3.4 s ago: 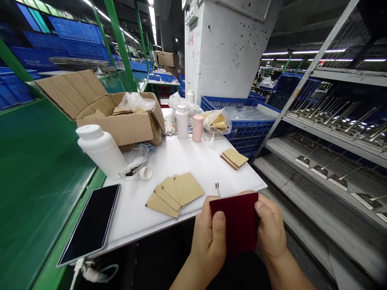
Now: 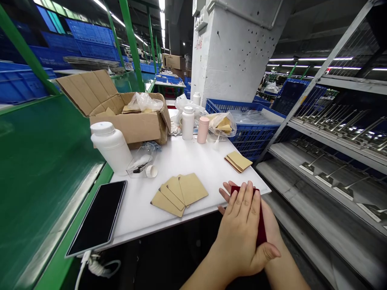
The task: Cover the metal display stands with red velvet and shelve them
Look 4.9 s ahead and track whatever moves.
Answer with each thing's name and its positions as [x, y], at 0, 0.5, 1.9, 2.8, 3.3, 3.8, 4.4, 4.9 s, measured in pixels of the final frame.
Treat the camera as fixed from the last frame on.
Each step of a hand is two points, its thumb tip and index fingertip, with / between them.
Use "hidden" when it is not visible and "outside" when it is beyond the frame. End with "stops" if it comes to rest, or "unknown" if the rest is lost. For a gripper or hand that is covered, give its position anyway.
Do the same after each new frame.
metal display stand with red velvet base: [249, 216] [273, 201] [233, 215] [231, 209] [222, 203] [225, 201] [231, 200] [235, 199]
left hand: [285, 250]/[263, 194] [297, 260]/[281, 205] [210, 197]/[227, 183] [215, 208]/[225, 182] [207, 204]/[217, 179] [211, 204]/[215, 179] [226, 205]/[220, 178] [233, 200]/[229, 178]
right hand: [257, 189]/[232, 182] [281, 181]/[263, 172] [237, 194]/[230, 186] [249, 203]/[242, 192] [232, 211]/[223, 195] [238, 195]/[231, 186] [239, 194]/[229, 194] [241, 193]/[232, 195]

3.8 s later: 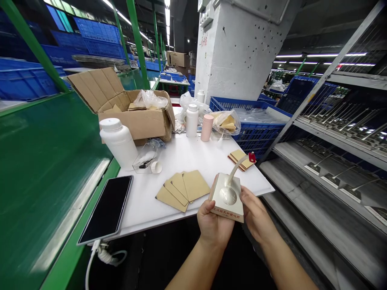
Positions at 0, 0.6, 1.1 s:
metal display stand with red velvet base: [228, 197] [234, 196] [238, 196]
left hand: [215, 199]/[218, 176] [229, 201]/[224, 175] [236, 196]/[232, 174]
right hand: [241, 191]/[234, 182] [242, 191]/[232, 191] [244, 189]/[235, 192]

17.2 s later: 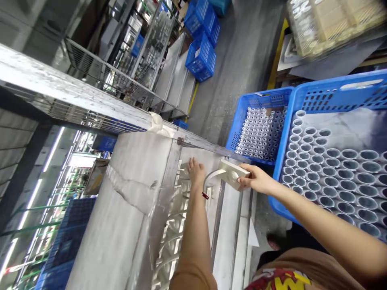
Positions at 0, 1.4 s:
metal display stand with red velvet base: [233, 175] [204, 194]
right hand: [237, 182]/[234, 174] [209, 176]/[207, 170]

